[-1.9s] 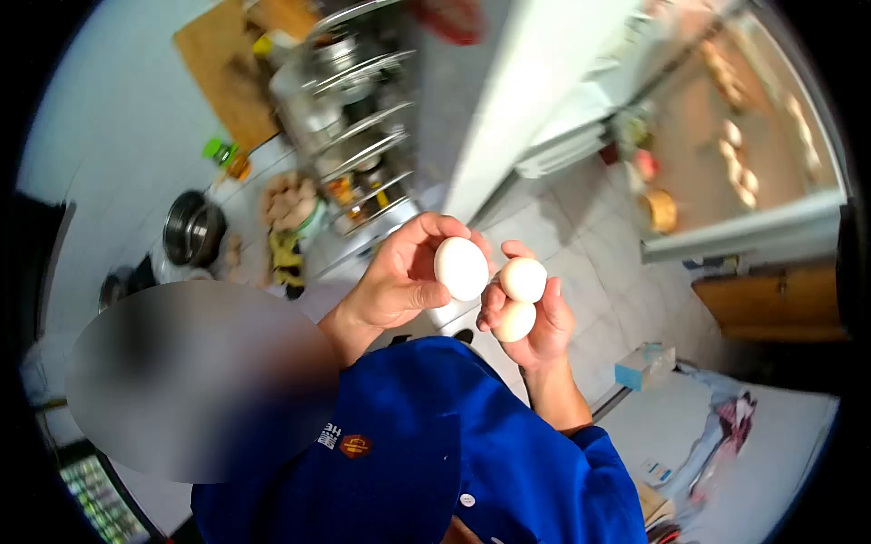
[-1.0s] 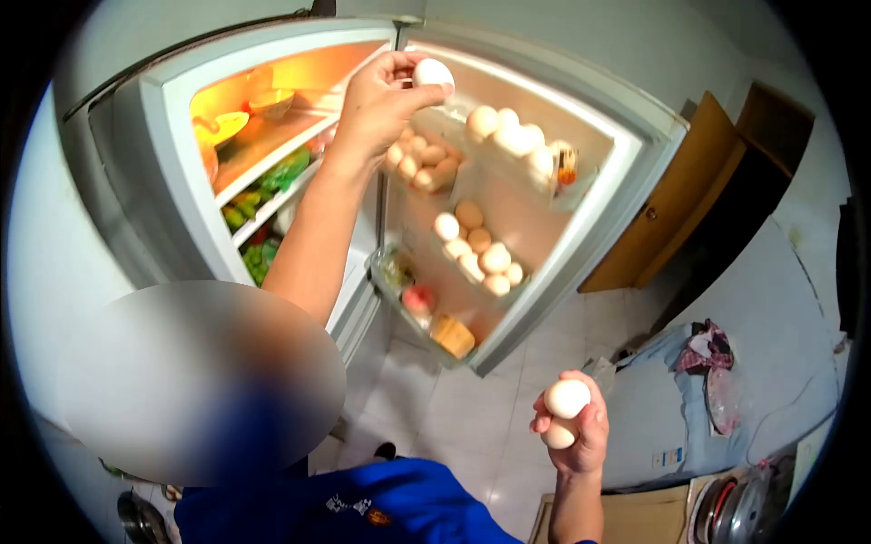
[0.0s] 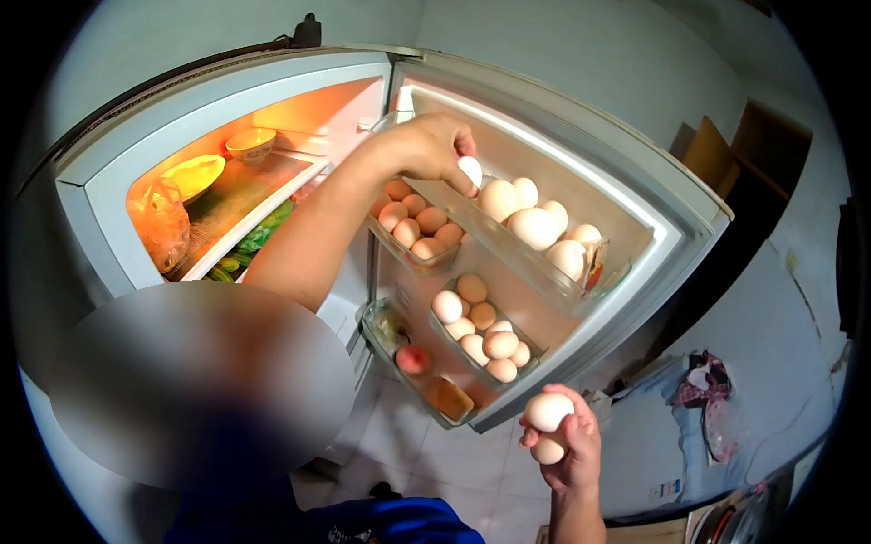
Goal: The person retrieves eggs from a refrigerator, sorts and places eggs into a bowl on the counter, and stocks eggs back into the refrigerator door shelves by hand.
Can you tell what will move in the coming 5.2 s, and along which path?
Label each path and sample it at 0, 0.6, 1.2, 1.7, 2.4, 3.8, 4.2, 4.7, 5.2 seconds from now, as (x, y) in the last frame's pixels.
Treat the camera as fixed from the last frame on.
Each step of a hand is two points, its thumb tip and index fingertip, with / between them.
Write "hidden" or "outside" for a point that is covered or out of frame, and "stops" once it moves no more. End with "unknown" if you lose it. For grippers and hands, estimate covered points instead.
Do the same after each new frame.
cream egg: (550, 411) (513, 346) (489, 146) (494, 162) (490, 170) (490, 170) (490, 170) hidden hidden
cream egg: (548, 447) (526, 409) (475, 425) (480, 425) (513, 393) (439, 157) (449, 205) hidden hidden
left hand: (468, 195)/(465, 161) (500, 379)/(528, 325) (495, 153)/(478, 141) (496, 173)/(481, 161) (492, 413)/(514, 355) (435, 171)/(437, 151) (424, 338)/(431, 314) outside unknown
right hand: (575, 417)/(546, 388) (566, 338)/(505, 337) (486, 424)/(475, 394) (495, 411)/(471, 401) (520, 381)/(513, 353) (544, 371)/(536, 355) (494, 478)/(488, 470) outside unknown

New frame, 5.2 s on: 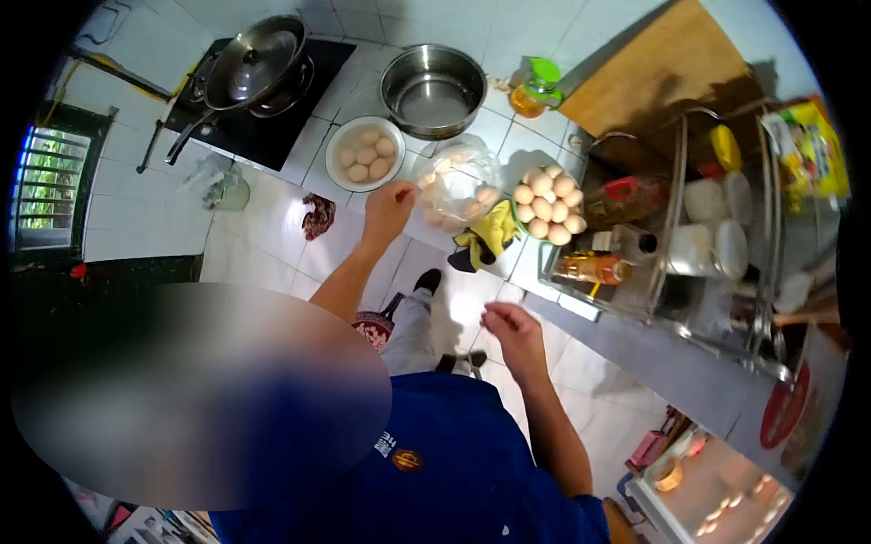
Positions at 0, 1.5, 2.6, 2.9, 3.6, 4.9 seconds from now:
pale beige egg: hidden (480, 183) (547, 198) (554, 196) (560, 202) (476, 221)
cream egg: hidden (446, 156) (446, 156) (475, 158) (501, 178) (430, 201)
left hand: (411, 194)/(412, 188) (446, 163)/(443, 157) (435, 141)/(448, 151) (463, 141)/(480, 153) (499, 200)/(509, 161) (433, 208)/(441, 194)
right hand: (488, 316)/(485, 309) (482, 178)/(483, 170) (576, 199)/(544, 176) (587, 200)/(554, 172) (568, 206)/(576, 181) (491, 211)/(482, 207)

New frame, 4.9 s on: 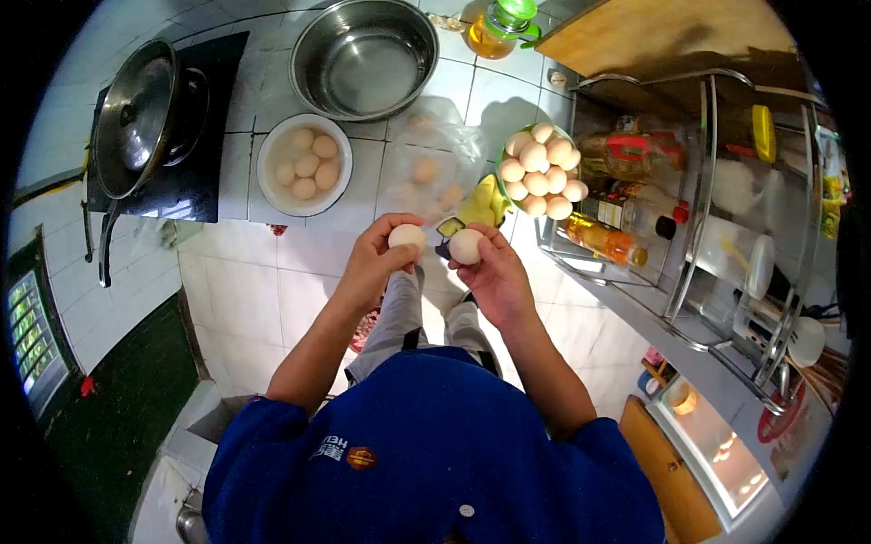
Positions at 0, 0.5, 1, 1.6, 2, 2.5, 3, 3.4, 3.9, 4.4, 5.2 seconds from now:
pale beige egg: (467, 246) (522, 219) (554, 173) stops
cream egg: (406, 241) (409, 242) (406, 245) (414, 244) (461, 250) (479, 264) (491, 241) (499, 238) (552, 249) (569, 268) (636, 432)
light tan egg: (425, 170) (425, 170) (425, 170) (425, 170) (425, 170) (449, 195) (475, 223) (495, 270) (554, 281) (578, 303) (645, 482)
pale beige egg: (450, 196) (450, 196) (450, 196) (450, 196) (450, 196) (450, 196) (450, 196) hidden hidden hidden (621, 418)
left hand: (412, 252)/(416, 224) (417, 253)/(417, 226) (414, 257)/(414, 231) (424, 258)/(421, 229) (471, 269)/(470, 228) (432, 183)/(429, 159) (468, 244)/(468, 208) (459, 218)/(463, 198) (457, 198)/(456, 191) (459, 199)/(454, 172) (601, 447)/(643, 396)
right hand: (486, 240)/(471, 229) (537, 219)/(531, 205) (545, 174)/(563, 165) (544, 177)/(566, 159) (487, 233)/(469, 225) (486, 260)/(473, 244) (508, 235)/(483, 225) (523, 236)/(492, 226) (593, 246)/(532, 222) (611, 267)/(552, 238) (639, 453)/(645, 402)

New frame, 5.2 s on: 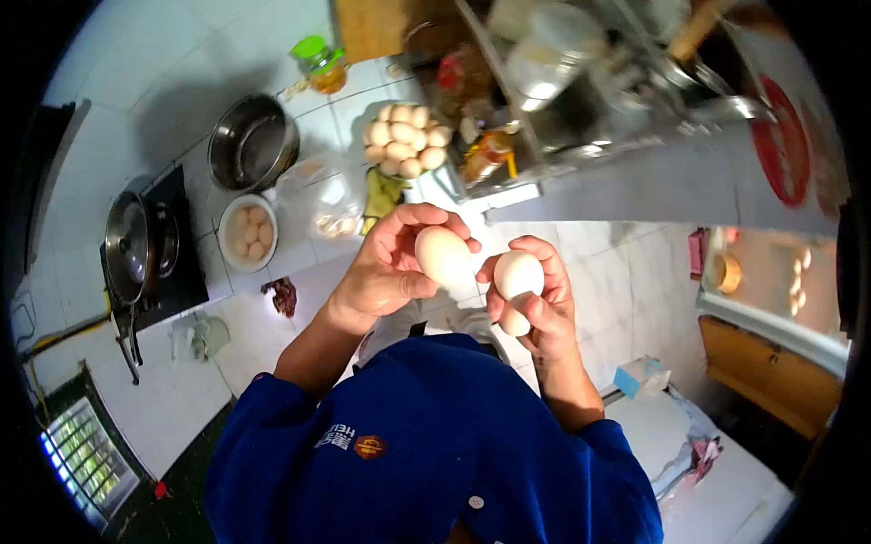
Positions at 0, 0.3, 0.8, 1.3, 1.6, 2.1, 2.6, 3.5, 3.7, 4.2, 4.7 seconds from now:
cream egg: (519, 276) (668, 359) (734, 395) (801, 385) hidden hidden hidden hidden hidden hidden hidden
light tan egg: (514, 318) (675, 403) (734, 424) (810, 391) hidden hidden hidden hidden hidden hidden hidden
pale beige egg: (444, 256) (682, 367) (835, 324) hidden hidden hidden hidden hidden hidden hidden hidden
left hand: (431, 297)/(441, 215) (654, 389)/(678, 324) (824, 324)/(838, 300) unknown
right hand: (537, 300)/(511, 237) (692, 373)/(668, 329) (740, 406)/(740, 381) (806, 390)/(806, 377) unknown

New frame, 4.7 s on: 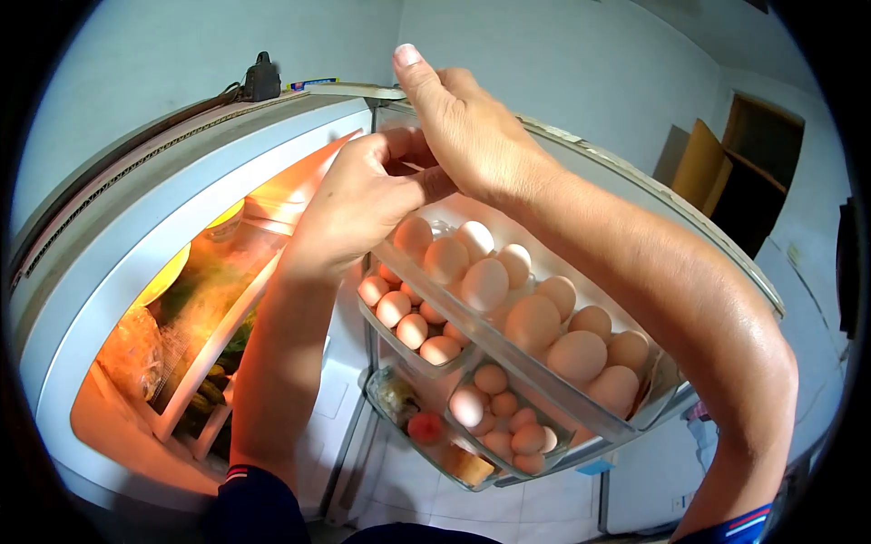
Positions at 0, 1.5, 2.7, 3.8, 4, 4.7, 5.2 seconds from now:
left hand: (459, 175)/(452, 162) (448, 231)/(436, 211) (530, 344)/(510, 313) unknown
right hand: (410, 63)/(444, 103) (557, 113)/(561, 102) (567, 315)/(566, 303) unknown

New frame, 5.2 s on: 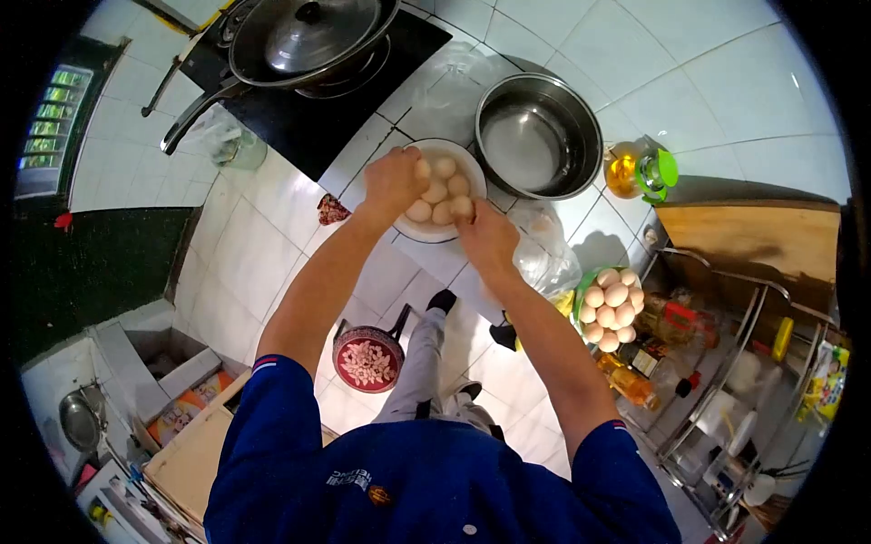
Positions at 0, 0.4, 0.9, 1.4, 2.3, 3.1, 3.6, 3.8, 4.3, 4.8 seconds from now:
light brown egg: (541, 220) (541, 220) (541, 220) (541, 227) (542, 240) (603, 328) (598, 337) (595, 337) (578, 346) (620, 422)
light tan egg: hidden hidden hidden hidden hidden hidden hidden hidden (539, 283) (614, 369)
clear plastic bag: (539, 245) (539, 245) (539, 245) (534, 242) (526, 256) (538, 260) (537, 252) (540, 252) (561, 258) (561, 258)
left hand: (421, 179)/(416, 162) (433, 175)/(431, 158) (429, 171)/(428, 158) (533, 284)/(541, 274) (513, 285)/(513, 282) (511, 300)/(520, 291) (513, 297)/(526, 288) (515, 297)/(529, 287) (535, 298)/(544, 274) (611, 388)/(626, 333)
right hand: (459, 216)/(473, 208) (460, 214)/(472, 206) (485, 267)/(492, 256) (547, 232)/(550, 215) (537, 246)/(546, 245) (626, 340)/(596, 306) (620, 348)/(593, 317) (615, 346)/(590, 319) (597, 351)/(574, 331) (640, 437)/(620, 396)

